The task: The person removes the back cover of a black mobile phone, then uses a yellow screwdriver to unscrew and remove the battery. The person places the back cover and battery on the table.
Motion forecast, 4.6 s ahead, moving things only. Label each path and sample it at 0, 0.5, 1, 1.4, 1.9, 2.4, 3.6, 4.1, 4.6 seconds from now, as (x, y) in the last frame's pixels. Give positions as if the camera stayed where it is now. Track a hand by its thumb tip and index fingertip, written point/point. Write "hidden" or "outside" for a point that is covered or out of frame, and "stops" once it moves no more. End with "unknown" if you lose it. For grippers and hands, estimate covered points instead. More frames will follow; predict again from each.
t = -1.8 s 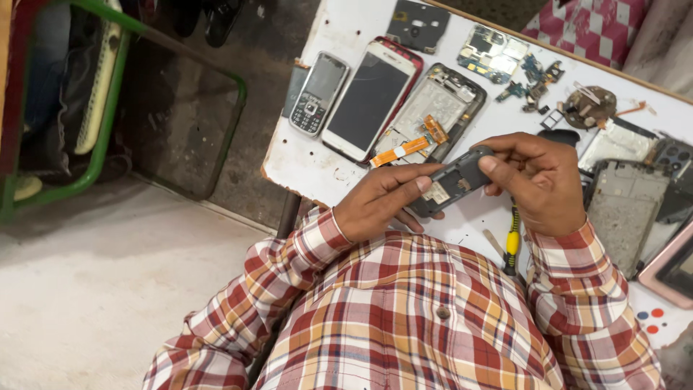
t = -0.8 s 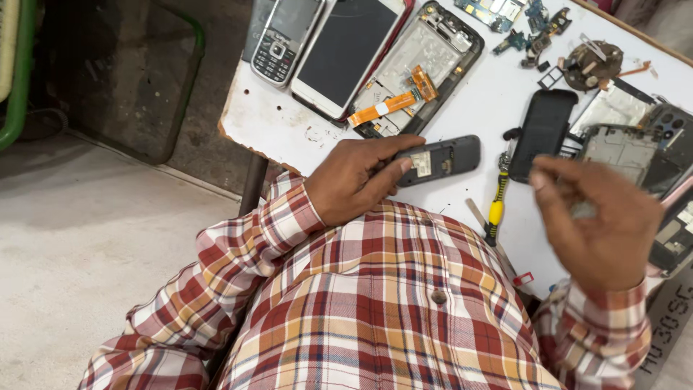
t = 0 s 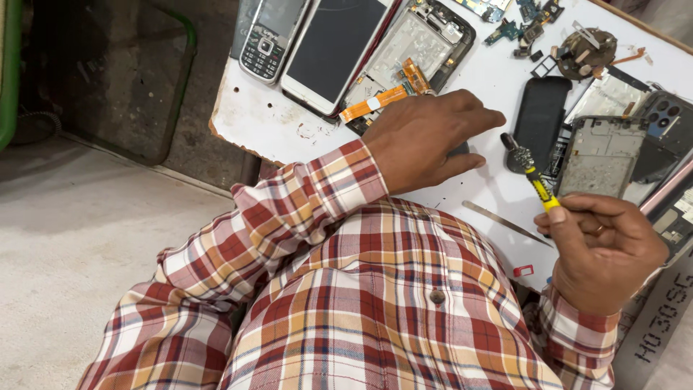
small dark gray phone without back cover: (459, 151) (459, 151) (459, 151) (459, 151) (471, 155) (463, 154) (476, 151) (467, 151) (465, 150)
yellow and black screwdriver: (548, 199) (556, 197) (550, 199) (564, 195) (587, 200) (557, 186) (548, 182) (526, 175) (531, 165)
left hand: (482, 159)/(501, 118) (501, 120)/(494, 112) (564, 44)/(574, 22) (440, 159)/(442, 124) (448, 180)/(464, 147) (453, 179)/(465, 144) stops
right hand: (556, 209)/(566, 205) (574, 205)/(579, 200) (565, 210)/(599, 194) (583, 208)/(608, 200) (598, 214)/(677, 217) (575, 196)/(627, 206) (562, 190)/(616, 195) (516, 186)/(570, 176) (511, 171)/(585, 167)

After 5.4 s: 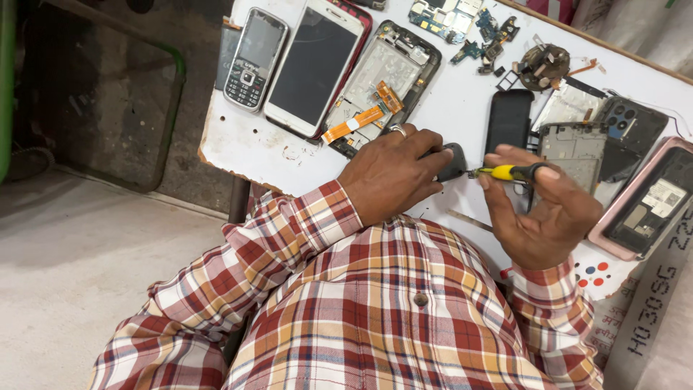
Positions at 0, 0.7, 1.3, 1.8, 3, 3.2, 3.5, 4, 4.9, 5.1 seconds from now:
small dark gray phone without back cover: (449, 164) (449, 164) (450, 165) (446, 165) (448, 162) (451, 163) (448, 162) (450, 171) (462, 180) (462, 180)
yellow and black screwdriver: (504, 172) (508, 170) (497, 176) (503, 171) (506, 170) (500, 170) (498, 168) (588, 179) (529, 167) (529, 168)
left hand: (438, 189)/(446, 157) (439, 189)/(445, 158) (439, 189)/(446, 157) (437, 193)/(445, 158) (439, 189)/(447, 155) (439, 190)/(447, 156) (438, 190)/(446, 155) (443, 193)/(459, 141) (466, 215)/(481, 140) (467, 217)/(482, 145)
right hand: (485, 176)/(550, 167) (477, 173)/(545, 164) (475, 181)/(524, 171) (476, 172)/(539, 168) (471, 167)/(541, 162) (475, 179)/(524, 164) (469, 175)/(523, 159) (533, 172)/(665, 177) (488, 196)/(493, 180) (489, 198)/(495, 182)

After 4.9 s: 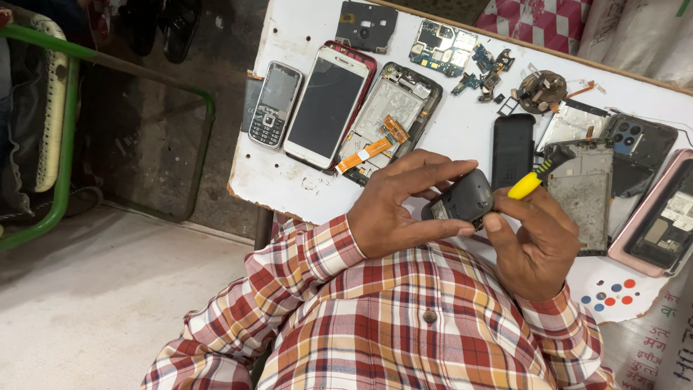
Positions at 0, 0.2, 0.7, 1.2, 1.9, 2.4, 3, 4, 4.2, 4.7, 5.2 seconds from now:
small dark gray phone without back cover: (460, 202) (460, 201) (465, 211) (488, 199) (448, 189) (457, 182) (460, 179) (469, 212) (467, 217) (467, 227) (461, 171)
yellow and black screwdriver: (524, 186) (524, 187) (531, 191) (556, 169) (605, 176) (593, 183) (589, 181) (532, 205) (531, 213) (525, 224) (566, 200)
left hand: (463, 234)/(473, 164) (464, 237)/(473, 169) (461, 234)/(475, 188) (449, 223)/(461, 201) (433, 207)/(436, 179) (426, 219)/(439, 174) (437, 220)/(437, 172) (450, 247)/(457, 205) (449, 250)/(460, 226) (448, 259)/(460, 236) (427, 212)/(438, 207)
right hand: (487, 215)/(492, 200) (488, 217)/(494, 202) (483, 225)/(498, 204) (540, 205)/(528, 194) (572, 203)/(625, 179) (552, 203)/(659, 181) (560, 204)/(648, 181) (477, 222)/(493, 207) (479, 236)/(495, 216) (474, 251)/(490, 226) (516, 217)/(534, 202)

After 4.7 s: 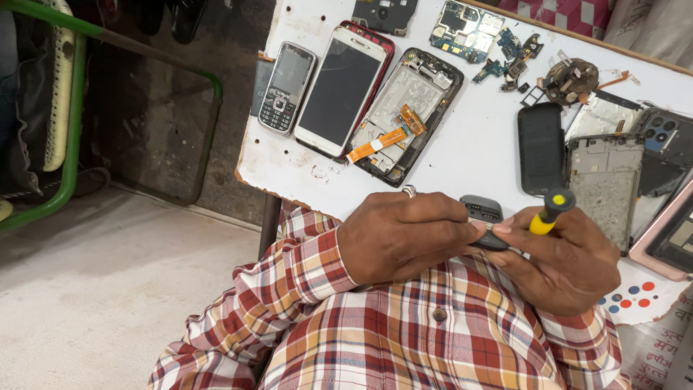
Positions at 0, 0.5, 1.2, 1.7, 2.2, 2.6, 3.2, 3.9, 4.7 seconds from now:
small dark gray phone without back cover: (484, 222) (478, 164) (482, 152) stops
yellow and black screwdriver: (544, 221) (587, 197) (624, 188) (596, 189) (582, 192) (577, 207) (568, 220) (613, 210) (621, 226)
left hand: (462, 254)/(476, 231) (439, 206)/(451, 200) (435, 199)/(443, 192) (444, 195)/(443, 179) (479, 217)/(490, 202) (477, 221)/(481, 210) (477, 213)/(479, 204) (458, 217)/(456, 209) (465, 231)/(458, 220)
right hand: (488, 246)/(507, 222) (533, 214)/(552, 198) (591, 215)/(679, 199) (568, 204)/(666, 183) (562, 200)/(655, 166) (553, 209)/(660, 188) (539, 217)/(638, 215) (583, 223)/(685, 208) (592, 228)/(658, 210)

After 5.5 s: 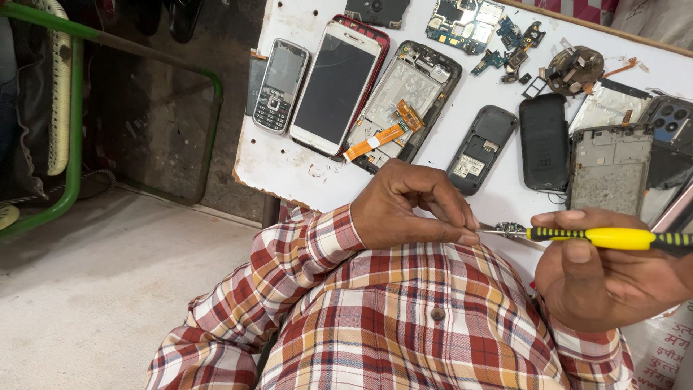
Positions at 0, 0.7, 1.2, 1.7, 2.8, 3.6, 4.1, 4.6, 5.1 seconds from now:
small dark gray phone without back cover: (482, 149) (482, 149) (479, 152) (480, 150) (487, 154) (478, 156) (477, 156) (472, 171) (487, 180)
yellow and black screwdriver: (615, 238) (639, 230) (584, 189) (567, 187) (609, 186) (605, 172) (620, 174) (622, 195) (648, 204)
left hand: (464, 239)/(454, 229) (462, 222)/(456, 212) (461, 196)/(462, 169) (461, 195)/(461, 170) (460, 200)/(466, 138) (457, 203)/(446, 179) (432, 203)/(421, 189) (468, 158)/(495, 144) (457, 158)/(447, 157)
right hand: (583, 236)/(670, 222) (594, 228)/(689, 221) (561, 194)/(655, 188) (549, 189)/(627, 178) (579, 195)/(676, 192) (576, 191)/(680, 179) (588, 186)/(643, 177) (592, 197)/(594, 189) (615, 204)/(616, 198)

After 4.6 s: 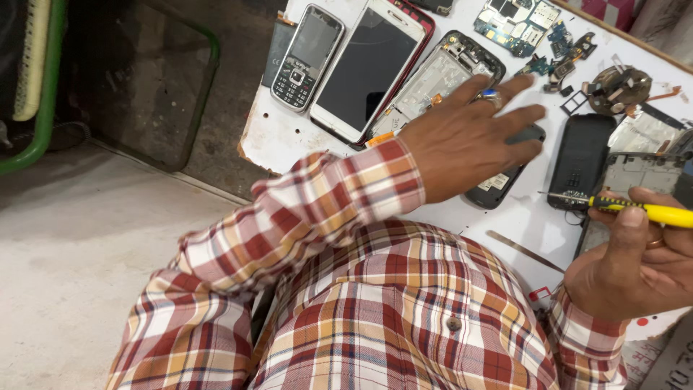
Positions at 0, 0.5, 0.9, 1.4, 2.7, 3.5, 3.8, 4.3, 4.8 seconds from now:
small dark gray phone without back cover: (505, 171) (518, 183) (513, 176) (514, 173) (520, 173) (524, 191) (529, 160) (537, 168) (517, 167)
yellow and black screwdriver: (660, 214) (685, 227) (684, 229) (665, 230) (665, 233) (677, 245) (681, 247) (646, 235) (621, 229)
left hand: (503, 157)/(534, 146) (489, 156)/(479, 153) (474, 207)/(475, 167) (480, 201)/(482, 155) (486, 177)/(504, 160) (516, 195)/(529, 184) (500, 217)/(498, 211) (484, 201)/(502, 197) (485, 210)/(489, 201)
right hand: (628, 213)/(630, 205) (651, 223)/(650, 217) (652, 222)/(661, 219) (633, 224)/(638, 217) (636, 229)/(639, 224) (651, 239)/(652, 234) (658, 235)/(654, 229) (613, 240)/outside (589, 228)/(686, 246)

